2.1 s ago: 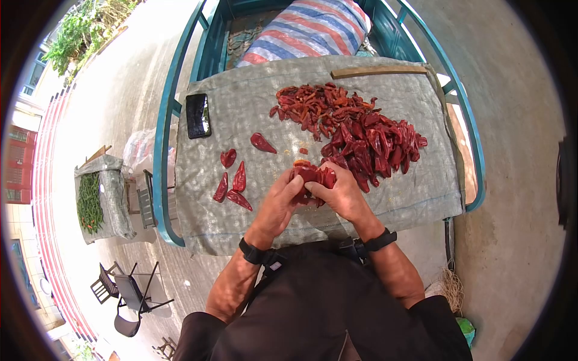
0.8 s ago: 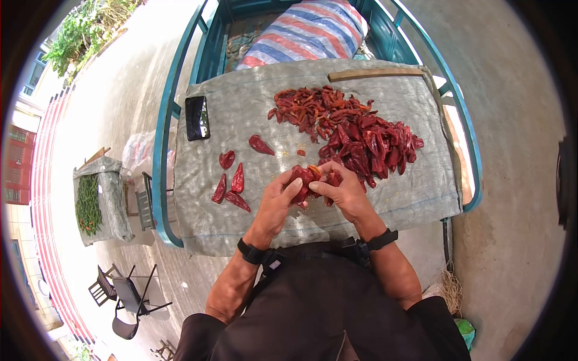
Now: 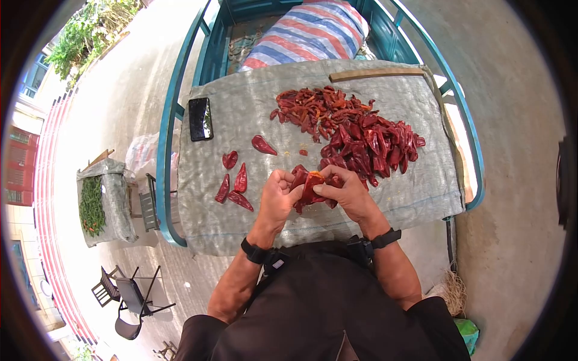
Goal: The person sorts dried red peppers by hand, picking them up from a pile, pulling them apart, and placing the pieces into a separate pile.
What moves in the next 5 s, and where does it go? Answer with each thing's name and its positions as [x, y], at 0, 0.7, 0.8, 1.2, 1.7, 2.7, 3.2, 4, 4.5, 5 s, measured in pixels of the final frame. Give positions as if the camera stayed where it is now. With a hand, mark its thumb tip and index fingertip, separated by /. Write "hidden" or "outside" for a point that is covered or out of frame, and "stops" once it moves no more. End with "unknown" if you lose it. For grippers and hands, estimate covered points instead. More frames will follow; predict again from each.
bunch of dried red peppers: [313, 187] [325, 176] [322, 178] [312, 183] [311, 183] [311, 182] [308, 179] [310, 173] [327, 176] [323, 174]
left hand: [303, 184]/[296, 178] [283, 177]/[282, 170] [281, 177]/[281, 170] [298, 184]/[298, 179] [292, 176]/[291, 173] [311, 183]/[316, 175] [301, 178]/[298, 168] [310, 185]/[304, 163] [315, 184]/[311, 172] [331, 183]/[321, 166]
right hand: [315, 187]/[317, 183] [335, 168]/[335, 166] [330, 172]/[332, 170] [314, 180]/[318, 178] [311, 181]/[316, 181] [316, 169]/[326, 169] [321, 167]/[325, 168] [325, 171]/[327, 159] [348, 151]/[333, 149] [331, 165]/[328, 150]

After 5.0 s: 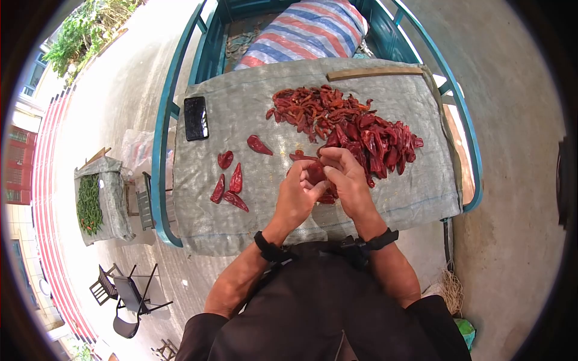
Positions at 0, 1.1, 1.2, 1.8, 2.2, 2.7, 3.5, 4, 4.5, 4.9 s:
bunch of dried red peppers: [319, 176] [310, 175] [310, 175] [308, 178] [309, 173] [305, 174] [307, 178] [319, 172] [321, 173] [315, 177]
left hand: [326, 184]/[317, 167] [306, 190]/[294, 165] [307, 188]/[295, 166] [310, 187]/[303, 163] [305, 186]/[303, 164] [301, 184]/[298, 161] [293, 180]/[295, 168] [305, 180]/[308, 166] [313, 185]/[314, 168] [311, 187]/[311, 172]
right hand: [327, 167]/[324, 152] [318, 185]/[329, 157] [319, 184]/[331, 157] [308, 186]/[316, 164] [313, 185]/[320, 162] [310, 189]/[316, 169] [318, 185]/[323, 171] [319, 178]/[317, 167] [324, 178]/[322, 168] [321, 184]/[322, 176]

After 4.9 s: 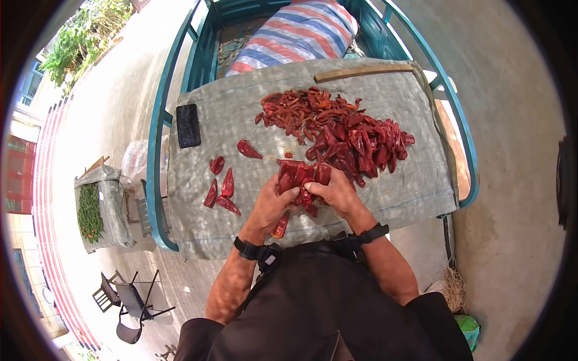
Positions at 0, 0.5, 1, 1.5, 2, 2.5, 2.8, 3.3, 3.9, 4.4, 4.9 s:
bunch of dried red peppers: [302, 179] [302, 178] [310, 176] [316, 174] [319, 176] [319, 174] [319, 174] [317, 179] [313, 177] [310, 180] [306, 184]
bright red pointed dried pepper: [228, 184] [228, 184] [228, 184] [228, 184] [228, 184] [228, 184] [227, 184] [246, 187] [265, 184] [281, 186] hidden
slender dried red pepper: [211, 194] [211, 194] [211, 194] [211, 194] [211, 194] [211, 194] [218, 192] [230, 188] [254, 187] [259, 178] hidden
tapered dried red pepper: [228, 205] [228, 205] [228, 205] [228, 205] [228, 205] [228, 205] [235, 205] [249, 205] [269, 205] [269, 199] hidden
left hand: [297, 189]/[298, 174] [288, 186]/[291, 177] [283, 174]/[286, 168] [297, 177]/[296, 165] [302, 185]/[295, 166] [272, 190]/[270, 185] [231, 194]/[222, 183] [240, 194]/[227, 183] [260, 188]/[261, 175] [265, 179]/[262, 169] [281, 176]/[279, 169]
right hand: [307, 186]/[308, 178] [313, 178]/[318, 171] [323, 166]/[329, 167] [317, 169]/[325, 162] [315, 174]/[325, 162] [319, 170]/[334, 152] [324, 169]/[335, 152] [314, 179]/[323, 168] [304, 189]/[310, 179] [305, 196]/[307, 182] [294, 187]/[298, 182]

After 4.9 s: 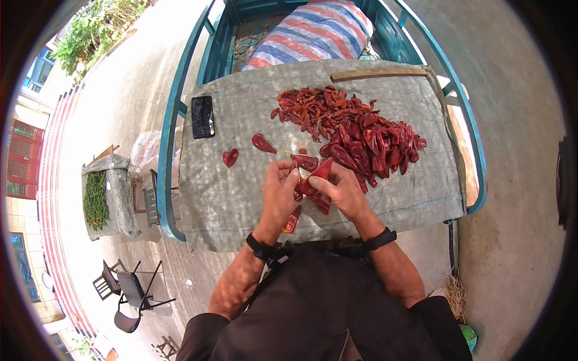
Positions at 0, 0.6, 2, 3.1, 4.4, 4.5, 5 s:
bunch of dried red peppers: [321, 179] [325, 181] [332, 175] [325, 184] [342, 170] stops
plump dried red pepper: [263, 143] [263, 143] [263, 143] [263, 143] [288, 160] [294, 160] [304, 176]
left hand: [296, 170]/[294, 163] [304, 180]/[304, 168] [236, 156]/[234, 152] [281, 167]/[281, 154] [288, 169]/[287, 167] [294, 171]/[291, 167] [279, 173]/[273, 164]
right hand: [310, 181]/[313, 176] [322, 184]/[323, 176] [338, 162]/[341, 164] [321, 181]/[327, 181] [360, 157]/[365, 160] [355, 160]/[360, 163] [349, 165]/[355, 169]

